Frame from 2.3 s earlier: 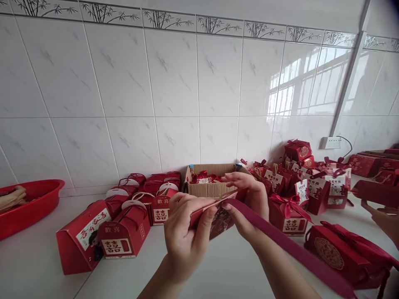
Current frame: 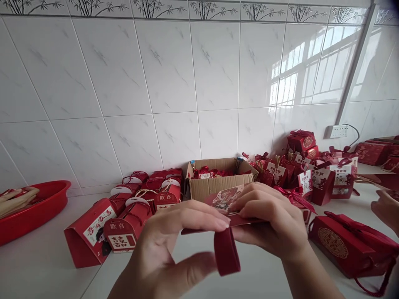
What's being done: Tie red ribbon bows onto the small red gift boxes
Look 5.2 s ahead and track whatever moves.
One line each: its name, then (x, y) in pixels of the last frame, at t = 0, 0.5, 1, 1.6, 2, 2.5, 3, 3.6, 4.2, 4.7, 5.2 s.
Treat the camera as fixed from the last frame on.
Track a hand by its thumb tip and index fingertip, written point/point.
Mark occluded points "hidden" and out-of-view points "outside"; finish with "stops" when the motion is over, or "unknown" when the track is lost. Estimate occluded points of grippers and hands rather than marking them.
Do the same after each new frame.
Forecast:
dark red gift box with couple picture: (223, 206) (217, 197) (197, 189) (202, 190) (205, 207) (208, 211) (208, 213) (278, 169) (332, 188) (324, 184) (324, 184)
dark red ribbon strap: (226, 249) (233, 249) (228, 237) (229, 228) (226, 217) (217, 197) (212, 188) (289, 140) hidden hidden hidden
left hand: (217, 252)/(225, 233) (202, 226)/(213, 245) (194, 222)/(198, 250) (194, 217)/(198, 237) (200, 212)/(210, 194) (203, 198)/(205, 184) (203, 192)/(204, 179) (195, 192)/(179, 160) (176, 189)/(165, 165) (160, 186)/(153, 171) (96, 220)/(65, 218)
right hand: (227, 235)/(238, 223) (234, 231)/(236, 227) (221, 212)/(204, 207) (217, 211)/(213, 212) (218, 205)/(214, 207) (218, 195)/(213, 199) (210, 192)/(211, 192) (291, 157)/(295, 164) (331, 193)/(345, 197) (239, 170)/(253, 154) (233, 179)/(239, 168)

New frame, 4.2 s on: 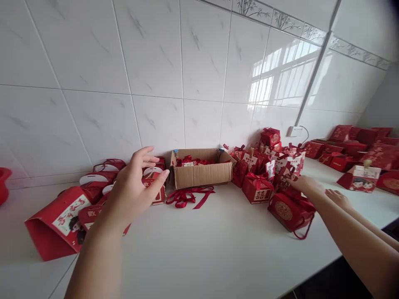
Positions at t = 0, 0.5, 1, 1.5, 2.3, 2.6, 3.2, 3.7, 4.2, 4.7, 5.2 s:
red gift box with bride and groom: (59, 224) (59, 224) (65, 227) (131, 234) (205, 219) stops
dark red ribbon strap: hidden hidden hidden hidden hidden hidden hidden hidden hidden (195, 180) (241, 171)
white printed paper tag: hidden hidden hidden hidden (193, 165) (193, 165) (194, 173) (203, 162) (205, 167) stops
left hand: (168, 172)/(157, 149) (153, 168)/(144, 155) (67, 210)/(20, 211) (120, 214)/(51, 200) (182, 188)/(171, 181) (194, 199)/(187, 183) (194, 204)/(189, 195) (190, 205)/(189, 195) (191, 206)/(189, 194) (192, 207)/(190, 194) (188, 199)/(184, 178)
right hand: (285, 177)/(294, 180) (223, 158)/(235, 145) (218, 165)/(222, 157) (219, 170)/(216, 161) (213, 173)/(212, 167) (217, 182)/(217, 185) (194, 185)/(190, 186) (194, 178)/(196, 172) (189, 185)/(190, 179) (193, 178)/(191, 178) (217, 162)/(221, 161)

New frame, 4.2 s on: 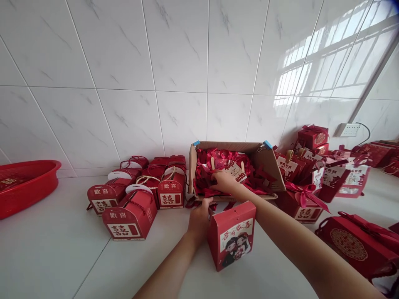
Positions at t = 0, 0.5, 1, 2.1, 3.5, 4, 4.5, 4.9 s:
red gift box with bride and groom: (233, 236) (233, 236) (233, 236) (233, 236) (233, 236) (233, 236) (233, 236) (230, 221)
dark red ribbon strap: hidden (219, 183) (312, 190) (294, 174) (266, 178) (291, 163) (373, 140) (316, 144)
cardboard box of ribbons: (233, 172) (234, 171) (228, 171) (252, 168) stops
left hand: (214, 214)/(212, 199) (216, 215)/(213, 198) (212, 206)/(207, 181) (237, 201)/(249, 202) (260, 213)/(261, 220) unknown
right hand: (212, 188)/(212, 181) (217, 181)/(215, 181) (265, 170)/(272, 170) (256, 209)/(254, 196) (271, 208)/(260, 209) (310, 193)/(293, 190) (367, 166)/(337, 169) (301, 153)/(304, 156)

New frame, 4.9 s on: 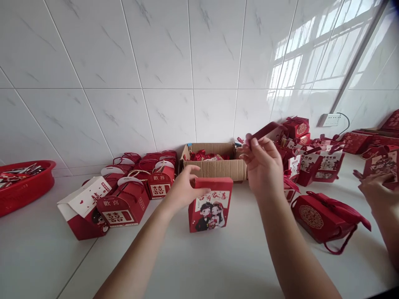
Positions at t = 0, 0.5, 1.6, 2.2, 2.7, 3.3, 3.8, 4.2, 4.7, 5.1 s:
red gift box with bride and groom: (210, 205) (217, 191) (203, 192) (201, 194) (205, 194) (203, 191) (202, 189) (202, 186) (208, 179) (206, 170)
dark red ribbon strap: (263, 133) (255, 143) (207, 179) (221, 173) (206, 144) (185, 171) (183, 192) (191, 197) (196, 194) (192, 199)
left hand: (209, 189)/(201, 171) (213, 175)/(194, 152) (192, 164)/(191, 168) (195, 165)/(193, 172) (200, 166)/(198, 168) (183, 171)/(192, 164) (189, 191)/(195, 189) (193, 196)/(199, 194) (193, 195)/(202, 187) (194, 190)/(196, 190)
right hand: (253, 140)/(257, 143) (241, 148)/(246, 150) (208, 170)/(205, 170) (207, 171)/(203, 172) (207, 166)/(216, 159) (201, 186)/(209, 178) (203, 192)/(213, 189) (203, 194)/(212, 190) (205, 189)/(217, 187) (211, 186)/(217, 195)

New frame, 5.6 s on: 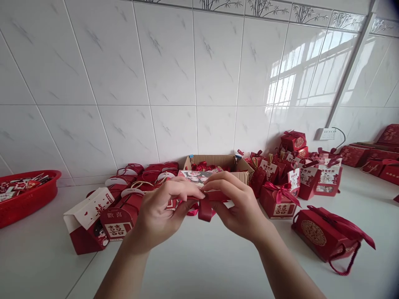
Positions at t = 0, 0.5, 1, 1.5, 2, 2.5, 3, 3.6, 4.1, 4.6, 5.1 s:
red gift box with bride and groom: (203, 183) (203, 184) (202, 186) (202, 203) (202, 210) (202, 213) (208, 217) (275, 187) (312, 188) (310, 191) (308, 193)
dark red ribbon strap: (205, 210) (202, 204) (201, 203) (202, 188) (205, 177) (214, 182) (217, 184) (282, 149) (317, 161) hidden hidden
left hand: (193, 200)/(196, 199) (194, 197)/(183, 205) (196, 197)/(199, 191) (199, 191)/(197, 183) (202, 189)/(194, 175) (209, 192)/(202, 179) (213, 193)/(207, 181) (156, 170)/(152, 162) (130, 181)/(125, 176) (89, 173)/(83, 171) (87, 202)/(68, 217)
right hand: (218, 199)/(203, 194) (214, 194)/(208, 200) (215, 195)/(207, 199) (209, 191)/(207, 193) (205, 186)/(210, 185) (215, 176)/(217, 181) (219, 173)/(221, 180) (278, 143)/(282, 147) (315, 162)/(321, 164) (278, 157)/(280, 159) unknown

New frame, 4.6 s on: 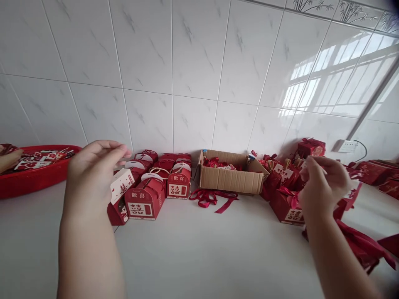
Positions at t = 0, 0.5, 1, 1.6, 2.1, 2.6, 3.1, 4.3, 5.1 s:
red gift box with white flap: (120, 198) (120, 193) (182, 204) (250, 239) stops
white printed paper tag: hidden hidden hidden (237, 168) (237, 168) (237, 170) (233, 178) stops
left hand: (131, 149)/(126, 146) (120, 176)/(104, 187) (193, 180)/(182, 155) (224, 185)/(216, 179) (222, 197)/(217, 192) (221, 197)/(218, 195) stops

